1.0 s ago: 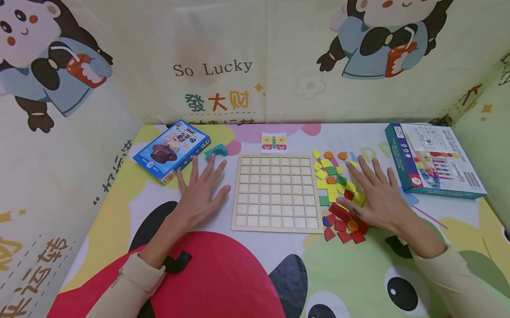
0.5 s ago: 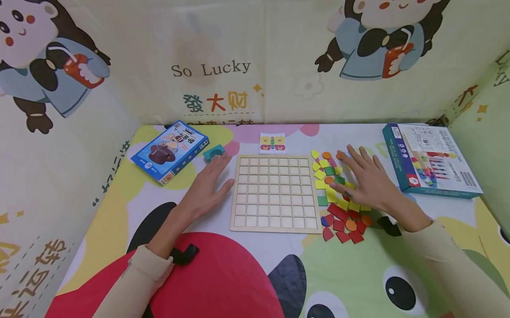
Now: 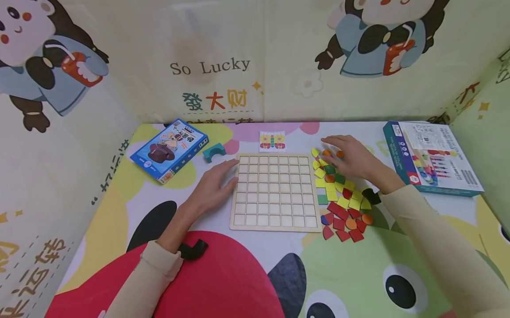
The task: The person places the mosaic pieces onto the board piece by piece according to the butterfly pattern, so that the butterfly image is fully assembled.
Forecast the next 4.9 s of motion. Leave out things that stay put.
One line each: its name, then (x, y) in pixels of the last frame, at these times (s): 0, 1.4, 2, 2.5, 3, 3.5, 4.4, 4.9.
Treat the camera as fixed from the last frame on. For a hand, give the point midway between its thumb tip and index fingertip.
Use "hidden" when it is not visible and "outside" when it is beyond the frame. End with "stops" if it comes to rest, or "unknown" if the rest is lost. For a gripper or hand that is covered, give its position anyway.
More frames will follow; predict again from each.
yellow quarter-circle tile: (315, 153) (315, 152) (297, 151) (268, 161) (253, 166) (248, 167) stops
right hand: (325, 151) (318, 153) (302, 153) (271, 163) (255, 168) (249, 168) (246, 168) (292, 159)

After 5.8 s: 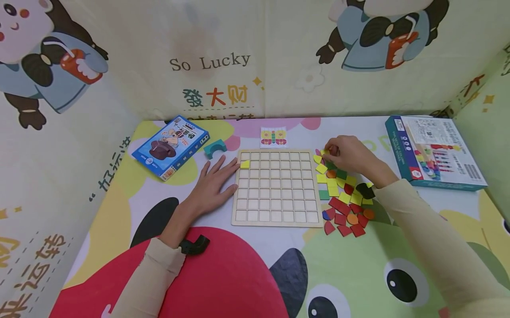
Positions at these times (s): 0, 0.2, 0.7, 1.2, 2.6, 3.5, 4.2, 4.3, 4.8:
yellow square tile: (324, 154) (325, 152) (326, 151) (297, 154) (255, 164) stops
right hand: (326, 156) (328, 154) (331, 154) (302, 156) (256, 167) (288, 160) (320, 158) (321, 159) (330, 158)

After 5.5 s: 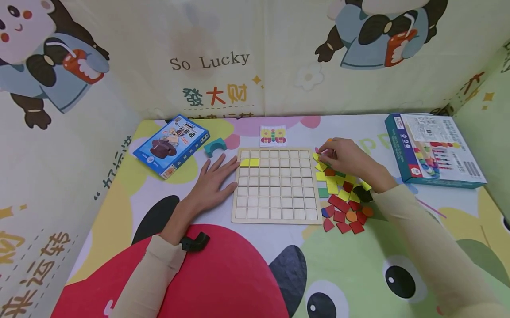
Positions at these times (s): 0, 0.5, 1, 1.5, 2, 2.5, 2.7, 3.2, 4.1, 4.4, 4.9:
yellow quarter-circle tile: (316, 156) (319, 154) (319, 152) (321, 151) (308, 147) (269, 159) (266, 160) stops
orange round tile: (330, 141) (330, 141) (330, 141) (330, 141) (330, 141) (330, 141) (330, 141) (330, 141) (330, 141) (330, 142) (319, 143)
right hand: (321, 158) (321, 155) (319, 156) (323, 153) (310, 150) (269, 162) (265, 163) (263, 164) (328, 140) (332, 143) (321, 145)

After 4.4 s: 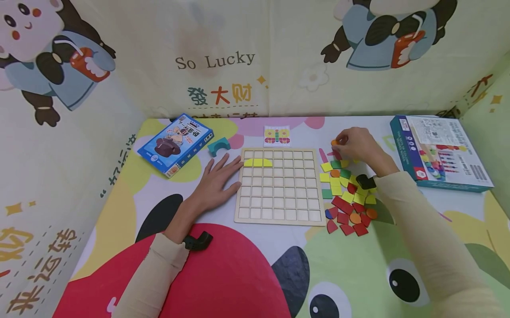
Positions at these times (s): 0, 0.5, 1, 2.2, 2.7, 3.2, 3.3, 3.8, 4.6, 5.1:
orange round tile: (335, 143) (323, 144) (290, 159) (278, 163) stops
yellow quarter-circle tile: (356, 158) (356, 158) (356, 158) (356, 158) (356, 158) (356, 158) (356, 158) (357, 158) (324, 159) (294, 162)
right hand: (337, 144) (325, 146) (290, 161) (289, 163) (328, 158) (358, 158) (359, 158) (362, 160) (328, 162) (298, 165)

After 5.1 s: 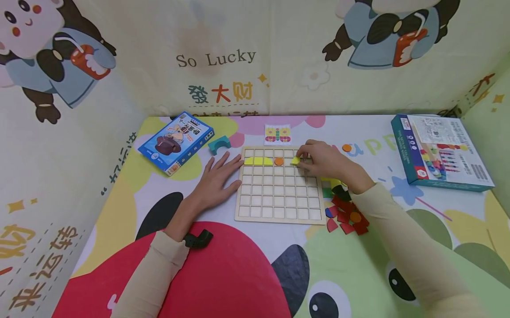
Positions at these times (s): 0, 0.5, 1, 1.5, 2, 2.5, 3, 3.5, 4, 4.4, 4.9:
yellow square tile: (325, 176) (325, 176) (325, 176) (325, 176) (325, 176) (325, 174) (308, 163) (300, 162) stops
right hand: (298, 163) (291, 165) (307, 161) (327, 176) (329, 181) (329, 180) (313, 168) (302, 166) (313, 163) (333, 160) (351, 164)

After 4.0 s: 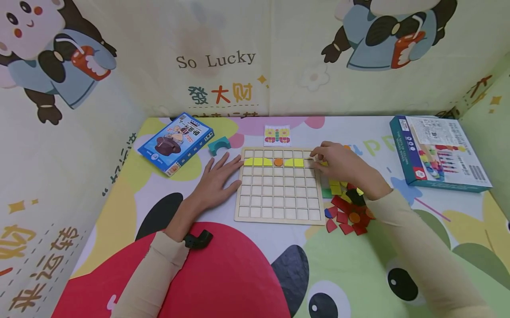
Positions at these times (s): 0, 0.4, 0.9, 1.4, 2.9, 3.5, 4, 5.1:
yellow quarter-circle tile: hidden hidden (345, 162) (345, 161) (330, 159) (308, 163) stops
right hand: (313, 164) (332, 160) (350, 165) (344, 166) (331, 163) (309, 166) (315, 162) (325, 169)

